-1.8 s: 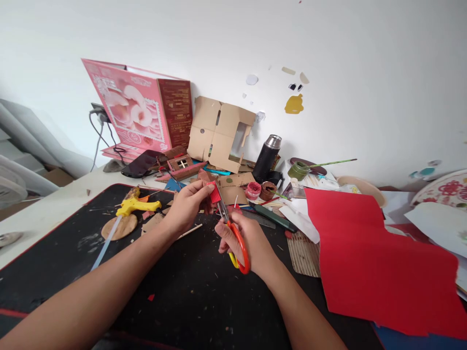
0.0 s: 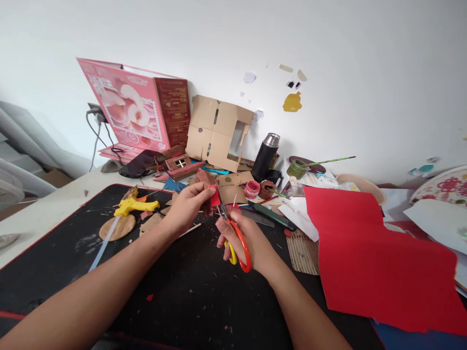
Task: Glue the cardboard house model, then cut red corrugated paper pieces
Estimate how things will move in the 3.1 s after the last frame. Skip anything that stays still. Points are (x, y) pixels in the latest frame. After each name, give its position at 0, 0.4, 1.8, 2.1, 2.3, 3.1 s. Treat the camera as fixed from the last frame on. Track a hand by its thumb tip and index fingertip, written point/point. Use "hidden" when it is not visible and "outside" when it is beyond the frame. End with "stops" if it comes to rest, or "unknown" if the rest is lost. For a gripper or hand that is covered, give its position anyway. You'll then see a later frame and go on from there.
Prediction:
scissors with orange and yellow handles: (231, 226) (232, 222) (233, 223) (233, 222) (239, 217) (240, 217)
small red corrugated paper piece: (215, 196) (220, 204) (223, 205) stops
left hand: (221, 188)/(212, 198) (228, 195)/(217, 206) (229, 198)/(219, 208) (230, 197)/(219, 208) (226, 193)/(218, 204) (229, 194)/(220, 208)
right hand: (212, 222)/(216, 229) (217, 216)/(217, 223) (216, 215)/(217, 226) (217, 215)/(218, 226) (228, 204)/(226, 220) (226, 208)/(229, 215)

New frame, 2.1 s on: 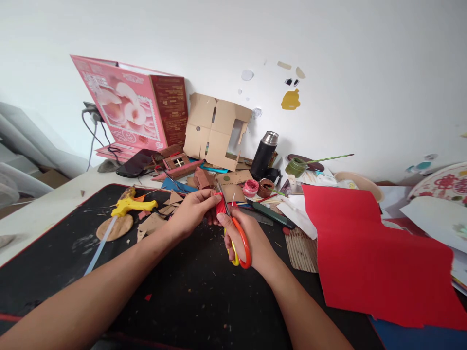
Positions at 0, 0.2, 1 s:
right hand: (215, 214)/(217, 225) (226, 203)/(224, 219) (224, 207)/(228, 214)

